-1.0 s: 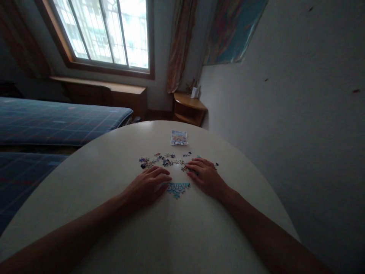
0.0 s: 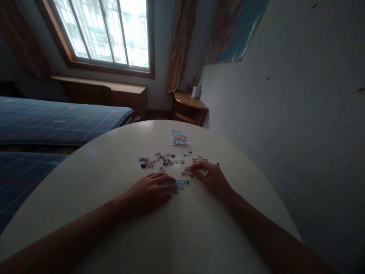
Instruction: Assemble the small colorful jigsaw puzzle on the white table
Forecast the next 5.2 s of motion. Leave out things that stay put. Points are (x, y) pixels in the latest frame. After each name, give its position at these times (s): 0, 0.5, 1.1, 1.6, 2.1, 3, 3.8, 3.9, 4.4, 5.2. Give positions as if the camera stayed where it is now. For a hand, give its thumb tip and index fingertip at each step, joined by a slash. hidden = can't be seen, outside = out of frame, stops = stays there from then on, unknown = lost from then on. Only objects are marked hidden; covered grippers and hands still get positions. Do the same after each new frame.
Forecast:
partly assembled blue puzzle section: (179, 185) (178, 186) (178, 186) (178, 186) (178, 186) (178, 186) (171, 185) (171, 185) (171, 184) (175, 186)
small blue jigsaw piece: (191, 169) (182, 189) (186, 181) (182, 189) (184, 190) (183, 187) (170, 192) hidden hidden hidden
left hand: (169, 194)/(177, 191) (168, 194)/(177, 191) (169, 193)/(178, 192) (169, 194)/(178, 191) (169, 194)/(176, 191) (168, 193)/(176, 191) (164, 194)/(169, 191) (165, 194)/(169, 190) (167, 190)/(169, 190) (144, 160)/(144, 158)
right hand: (191, 171)/(189, 170) (184, 190)/(181, 192) (191, 182)/(184, 182) (187, 192)/(180, 190) (185, 195)/(183, 190) (186, 187)/(185, 186) (172, 195)/(172, 191) (173, 195)/(171, 187) (173, 193)/(172, 190) (181, 188)/(178, 184)

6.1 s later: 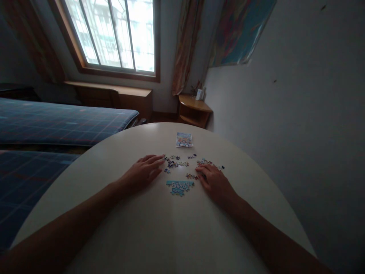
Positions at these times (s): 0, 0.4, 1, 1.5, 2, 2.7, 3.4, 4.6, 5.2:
small patterned jigsaw piece: hidden hidden (161, 180) (182, 186) (189, 191) (184, 192) hidden hidden hidden
left hand: (160, 169)/(166, 162) (161, 177)/(164, 176) (158, 187)/(166, 183) (181, 188)/(181, 187) (177, 196)/(184, 196) (175, 196)/(182, 196) (176, 196)/(183, 195) (142, 169)/(143, 168) (142, 166)/(143, 166)
right hand: (200, 174)/(195, 170) (200, 175)/(195, 170) (199, 175)/(195, 170) (184, 190)/(182, 185) (196, 193)/(191, 192) (190, 194)/(186, 193) (189, 195)/(186, 196) (189, 193)/(183, 191) (190, 187)/(183, 179)

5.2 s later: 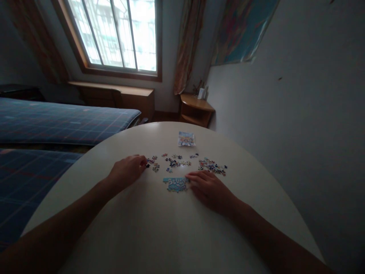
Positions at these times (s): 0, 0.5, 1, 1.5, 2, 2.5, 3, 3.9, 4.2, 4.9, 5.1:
small teal jigsaw piece: (169, 170) (167, 170) (164, 171) (165, 174) (169, 183) (169, 185) (169, 185) hidden hidden hidden hidden
left hand: (144, 166)/(144, 166) (162, 175)/(168, 173) (162, 170)/(164, 169) (164, 176)/(164, 171) (167, 184)/(168, 182) (168, 185)/(169, 183) (166, 184)/(170, 183) (166, 180)/(166, 178) (167, 181)/(166, 180) stops
right hand: (192, 187)/(185, 179) (198, 179)/(196, 179) (197, 179)/(193, 179) (188, 198)/(180, 190) (189, 197)/(183, 190) (188, 198)/(182, 191) (188, 198)/(182, 191) (188, 199)/(181, 191) (188, 200)/(180, 190) (220, 167)/(216, 166) (209, 168)/(209, 162)

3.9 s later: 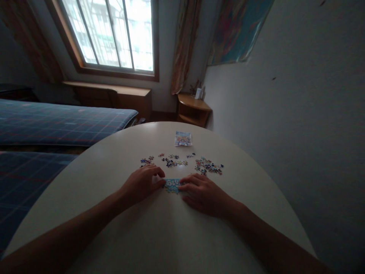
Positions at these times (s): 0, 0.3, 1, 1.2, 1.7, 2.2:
right hand: (184, 198)/(178, 190) (184, 200)/(176, 189) (217, 166)/(213, 166) (206, 167)/(205, 161) (207, 166)/(207, 163) (211, 168)/(208, 166)

